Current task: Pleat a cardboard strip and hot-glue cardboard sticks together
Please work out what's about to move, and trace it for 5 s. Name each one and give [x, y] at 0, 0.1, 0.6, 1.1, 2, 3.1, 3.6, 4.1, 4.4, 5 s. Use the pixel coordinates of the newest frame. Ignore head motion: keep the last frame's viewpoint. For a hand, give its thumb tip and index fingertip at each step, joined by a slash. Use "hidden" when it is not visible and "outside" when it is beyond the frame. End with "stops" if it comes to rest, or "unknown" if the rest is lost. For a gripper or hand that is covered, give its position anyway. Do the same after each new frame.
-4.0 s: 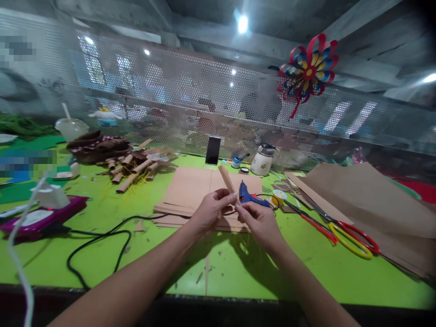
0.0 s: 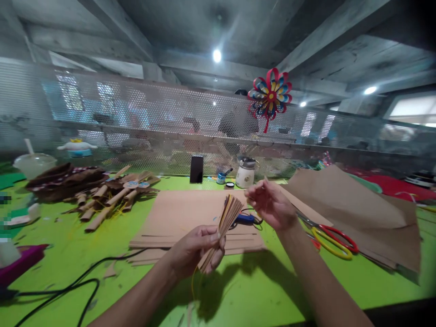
pleated brown cardboard bundle with yellow string: [220, 233] [224, 236] [229, 244] [230, 246] [197, 200] [193, 198] [193, 199] [194, 202] [201, 204] [222, 231]
left hand: [207, 240]/[211, 250] [210, 244]/[214, 255] [215, 251]/[216, 263] [214, 251]/[216, 262] [187, 206]/[191, 206] [184, 205]/[187, 206] [187, 207]/[189, 208] [189, 208]/[190, 212] [194, 212]/[195, 216] [213, 241]/[214, 245]
right hand: [251, 181]/[248, 193] [249, 182]/[248, 192] [260, 177]/[264, 187] [274, 176]/[277, 188] [189, 244]/[189, 249] [218, 229]/[224, 237] [190, 249]/[188, 259] [191, 254]/[196, 271] [193, 261]/[203, 277] [217, 213]/[217, 218]

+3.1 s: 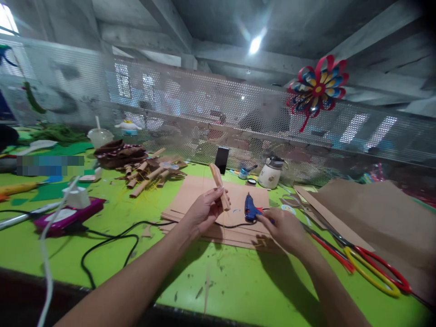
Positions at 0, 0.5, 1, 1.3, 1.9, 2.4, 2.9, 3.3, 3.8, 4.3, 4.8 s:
pleated brown cardboard bundle with yellow string: [220, 187] [221, 188] [221, 191] [228, 194] [247, 224] [249, 229] [254, 229] [257, 231] [253, 232] [262, 242] [258, 230]
left hand: [210, 191]/[213, 194] [214, 194]/[215, 195] [216, 195]/[215, 200] [221, 200]/[221, 205] [238, 232]/[237, 237] [241, 235]/[242, 241] [239, 236]/[242, 242] [241, 236]/[243, 243] [238, 230]/[241, 244] [243, 240]/[245, 256] [240, 231]/[241, 243]
right hand: [242, 222]/[247, 232] [214, 233]/[210, 242] [214, 239]/[217, 255] [216, 245]/[222, 263] [245, 206]/[243, 211] [247, 211]/[245, 203] [266, 202]/[255, 209] [262, 203]/[261, 208] [277, 202]/[280, 214] [276, 224]/[272, 226] [264, 217]/[260, 219]

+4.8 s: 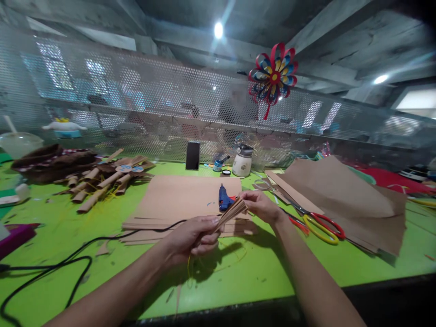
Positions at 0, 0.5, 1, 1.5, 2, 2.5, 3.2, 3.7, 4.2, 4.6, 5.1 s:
pleated brown cardboard bundle with yellow string: [223, 219] [203, 204] [197, 205] [195, 204] [190, 202] [192, 206] [192, 207] [193, 208] [194, 211] [194, 212] [196, 214]
blue hot glue gun: [225, 200] [225, 200] [225, 200] [223, 199] [233, 171] [206, 190] [209, 188] [208, 190] [209, 189] [211, 188] [216, 185]
left hand: [206, 223]/[208, 235] [190, 205]/[194, 209] [186, 206]/[188, 209] [183, 204]/[187, 208] [177, 205]/[184, 208] [182, 207]/[189, 212] [182, 207]/[188, 213] [184, 210]/[189, 215] [185, 211]/[189, 216] stops
right hand: [229, 205]/[227, 208] [211, 214]/[210, 215] [235, 188]/[234, 194] [222, 210]/[215, 202] [233, 187]/[228, 187] [216, 210]/[211, 220] [218, 208]/[217, 219] [216, 210]/[215, 221] [216, 210]/[218, 221] [218, 206]/[219, 219] [221, 203]/[222, 215]

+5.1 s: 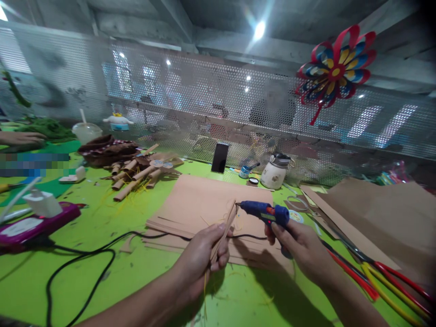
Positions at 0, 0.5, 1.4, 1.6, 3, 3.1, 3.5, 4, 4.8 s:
right hand: [260, 229]/[258, 242] [262, 225]/[259, 238] [262, 227]/[257, 240] [261, 226]/[256, 236] [263, 226]/[259, 242] [262, 228]/[259, 243] [262, 228]/[259, 244] [263, 227]/[261, 243] [266, 221]/[261, 236]

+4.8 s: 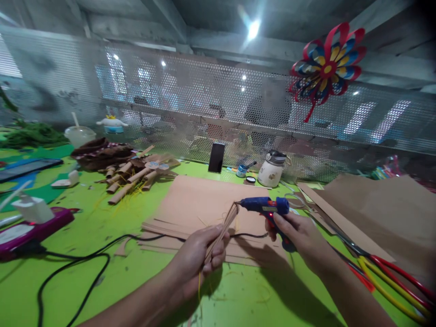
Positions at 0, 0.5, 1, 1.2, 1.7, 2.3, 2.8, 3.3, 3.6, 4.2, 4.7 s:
blue hot glue gun: [268, 207] [266, 207] [264, 210] [262, 217] [265, 214] [264, 218] [260, 223] [266, 216] [261, 223] [262, 224] [262, 227]
right hand: [260, 218]/[257, 234] [260, 219]/[256, 234] [258, 224]/[255, 239] [256, 230]/[255, 247] [258, 227]/[259, 244] [258, 231]/[260, 249] [256, 237]/[260, 256] [260, 231]/[261, 249] [256, 235]/[262, 257] [258, 240]/[265, 259] [259, 243]/[267, 260]

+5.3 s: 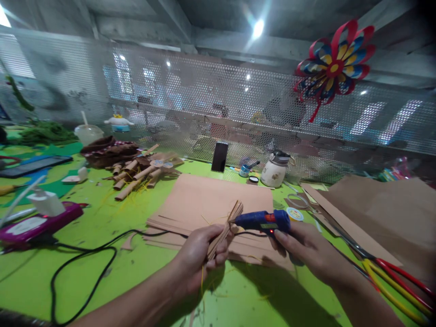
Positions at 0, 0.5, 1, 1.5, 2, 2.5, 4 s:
blue hot glue gun: [266, 222] [268, 219] [269, 217] [270, 218] [271, 217] [273, 213] [273, 211]
right hand: [262, 236]/[268, 256] [263, 234]/[270, 252] [264, 232]/[269, 250] [265, 233]/[270, 250] [267, 230]/[271, 248] [267, 229]/[272, 247] [268, 225]/[271, 243]

